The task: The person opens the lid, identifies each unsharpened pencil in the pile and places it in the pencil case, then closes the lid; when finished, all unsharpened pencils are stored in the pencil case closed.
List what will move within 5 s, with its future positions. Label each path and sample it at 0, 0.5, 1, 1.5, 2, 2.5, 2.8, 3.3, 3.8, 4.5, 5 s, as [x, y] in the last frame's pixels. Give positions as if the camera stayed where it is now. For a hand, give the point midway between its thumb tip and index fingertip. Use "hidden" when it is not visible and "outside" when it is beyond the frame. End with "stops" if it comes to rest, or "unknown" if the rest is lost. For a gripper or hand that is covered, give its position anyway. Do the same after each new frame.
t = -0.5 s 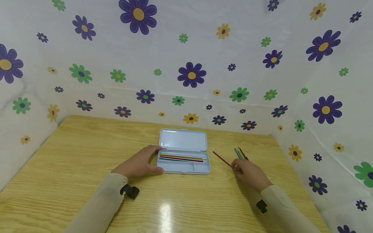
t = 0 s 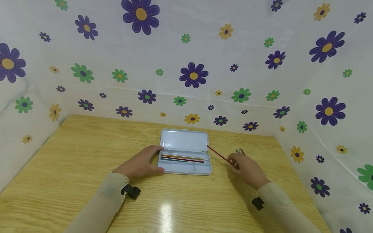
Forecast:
red pencil: [227, 161] [196, 156] [184, 153] stops
blue pencil: [247, 169] [247, 169] [247, 169] [247, 169] [247, 169] [247, 169] [247, 169] [247, 169] [244, 169] [237, 168] [237, 169]
right hand: [229, 163] [204, 158] [194, 156] [190, 156] [192, 156] [216, 160] [239, 168] [246, 174] [243, 173] [238, 172] [239, 171]

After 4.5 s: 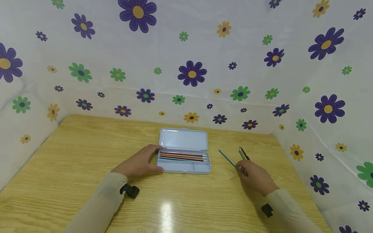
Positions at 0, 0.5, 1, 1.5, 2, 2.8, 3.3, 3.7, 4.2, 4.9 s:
blue pencil: [237, 167] [237, 168] [233, 165] [215, 155] [195, 153] [182, 157] stops
right hand: [238, 170] [238, 169] [235, 167] [219, 158] [202, 156] [190, 158] [191, 160] [210, 164] [243, 170] [247, 172]

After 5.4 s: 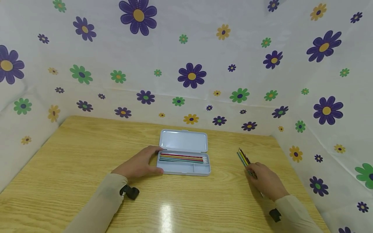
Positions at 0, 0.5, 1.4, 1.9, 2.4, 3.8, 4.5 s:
teal-green pencil: [248, 172] [242, 172] [239, 172] [238, 171] [236, 170] [199, 155] [182, 155]
right hand: [245, 172] [240, 172] [238, 172] [237, 171] [234, 170] [202, 158] [189, 157]

